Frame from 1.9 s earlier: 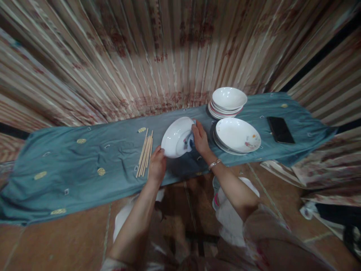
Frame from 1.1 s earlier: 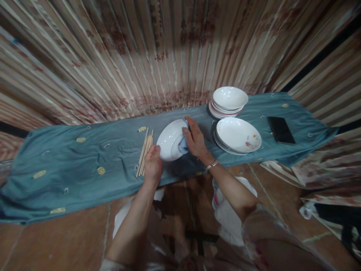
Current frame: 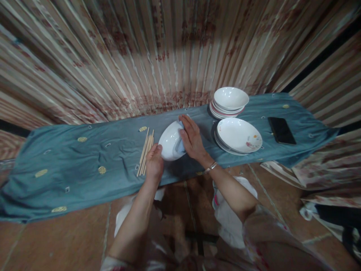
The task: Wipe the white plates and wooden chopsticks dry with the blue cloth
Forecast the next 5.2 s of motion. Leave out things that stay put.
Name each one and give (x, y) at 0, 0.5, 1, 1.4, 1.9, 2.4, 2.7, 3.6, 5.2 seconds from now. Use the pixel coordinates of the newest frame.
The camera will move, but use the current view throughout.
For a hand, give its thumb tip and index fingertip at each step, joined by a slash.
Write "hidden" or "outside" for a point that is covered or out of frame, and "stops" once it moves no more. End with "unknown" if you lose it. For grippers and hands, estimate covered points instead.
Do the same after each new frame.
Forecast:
white shallow plate: (174, 140) (174, 139) (175, 139) (177, 137) (183, 134) (183, 134) (180, 136) stops
blue cloth: (180, 142) (187, 144) (187, 148) (189, 144) (195, 139) (194, 140) (191, 141) (182, 143) hidden
left hand: (163, 143)/(163, 144) (162, 144)/(161, 145) (162, 143)/(161, 144) (168, 146)/(167, 143) (174, 148)/(174, 145) (176, 151)/(176, 144) (171, 146)/(169, 139) (169, 144)/(170, 144) (170, 144)/(171, 145)
right hand: (182, 131)/(178, 117) (193, 129)/(188, 123) (193, 134)/(187, 133) (195, 127)/(188, 128) (198, 122)/(195, 117) (196, 123)/(196, 116) (191, 127)/(191, 116) (180, 134)/(172, 121) unknown

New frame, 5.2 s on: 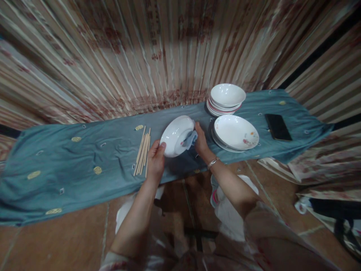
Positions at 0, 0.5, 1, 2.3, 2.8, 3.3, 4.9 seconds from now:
blue cloth: hidden hidden (192, 138) (188, 141) (183, 141) (175, 127) (191, 143)

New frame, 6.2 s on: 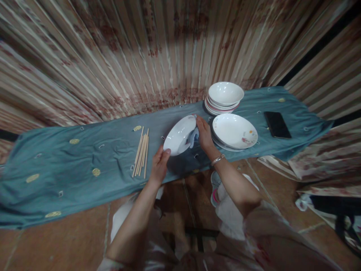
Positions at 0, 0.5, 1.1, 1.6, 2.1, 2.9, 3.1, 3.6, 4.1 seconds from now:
white shallow plate: (180, 135) (176, 138) (176, 139) (172, 137) (166, 137) (166, 135) stops
blue cloth: (193, 137) (189, 141) (186, 141) (185, 142) (177, 149) (167, 136) (167, 157) (168, 150) (172, 146)
left hand: (169, 148)/(172, 148) (164, 146)/(166, 142) (163, 146)/(166, 152) (160, 143)/(162, 144) (154, 141)/(157, 135) (154, 141)/(157, 138) (155, 141)/(158, 138) (156, 139)/(159, 138) (158, 136)/(162, 135)
right hand: (197, 119)/(190, 115) (191, 121)/(185, 115) (188, 124)/(183, 113) (190, 124)/(183, 121) (178, 139)/(182, 125) (154, 158)/(154, 136) (159, 143)/(159, 125) (169, 132)/(164, 119) (171, 123)/(169, 118)

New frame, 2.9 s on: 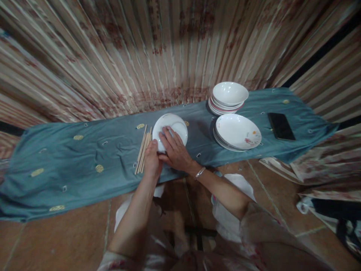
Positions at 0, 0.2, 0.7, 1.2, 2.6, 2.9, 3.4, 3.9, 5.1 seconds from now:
white shallow plate: (170, 133) (170, 135) (168, 133) (168, 132) (177, 134) (177, 134) (176, 135) (175, 135) (183, 131)
blue cloth: (171, 134) (170, 155) (171, 148) (175, 144) (185, 132) (185, 136) (187, 153) (185, 162) (191, 139)
left hand: (158, 138)/(160, 136) (159, 138)/(162, 136) (160, 137)/(162, 136) (162, 134)/(166, 133) (169, 136)/(172, 137) (169, 138)/(171, 142) (168, 137)/(169, 140) (167, 139)/(168, 141) (179, 136)/(177, 147)
right hand: (157, 156)/(157, 134) (163, 141)/(163, 123) (173, 130)/(168, 118) (175, 121)/(173, 117) (186, 139)/(181, 123) (188, 134)/(188, 122) (190, 146)/(189, 138) (185, 156)/(182, 149) (193, 137)/(191, 127)

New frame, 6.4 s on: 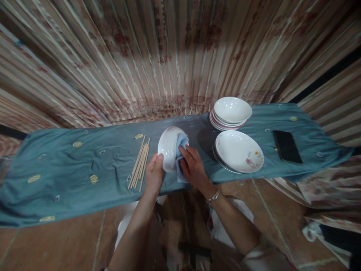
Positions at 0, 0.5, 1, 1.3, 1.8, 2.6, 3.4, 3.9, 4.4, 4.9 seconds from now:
white shallow plate: (172, 149) (171, 149) (174, 148) (175, 148) (177, 147) (177, 149) (178, 147) (179, 148) (181, 148) (182, 149)
blue cloth: (182, 157) (185, 150) (184, 170) (178, 161) (183, 152) (185, 156) (182, 165) (179, 166) (183, 161) (187, 154)
left hand: (163, 154)/(167, 153) (163, 154)/(167, 155) (163, 153)/(167, 157) (166, 154)/(168, 160) (172, 157)/(171, 167) (172, 156)/(170, 166) (169, 155)/(169, 165) (169, 155)/(170, 164) (173, 157)/(173, 166) (174, 158)/(173, 169)
right hand: (182, 160)/(178, 147) (186, 151)/(182, 140) (185, 163)/(183, 159) (181, 171)/(176, 161) (187, 158)/(183, 140) (191, 148)/(191, 142) (191, 162)/(190, 151) (183, 169)/(180, 155) (186, 164)/(182, 150) (190, 159)/(189, 141)

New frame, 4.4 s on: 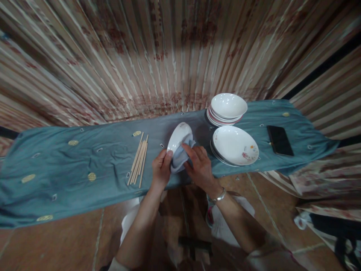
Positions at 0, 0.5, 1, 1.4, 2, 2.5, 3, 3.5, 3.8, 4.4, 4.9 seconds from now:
blue cloth: (182, 155) (186, 149) (188, 150) (183, 155) (182, 163) (181, 158) (186, 154) (184, 159) (183, 160) (177, 165) (181, 158)
right hand: (184, 159)/(180, 145) (189, 153)/(187, 135) (193, 146)/(192, 132) (191, 151)/(191, 140) (187, 167)/(186, 147) (188, 160)/(185, 144) (192, 157)/(189, 135) (190, 161)/(188, 141) (190, 166)/(184, 147) (187, 172)/(176, 149) (187, 164)/(184, 143)

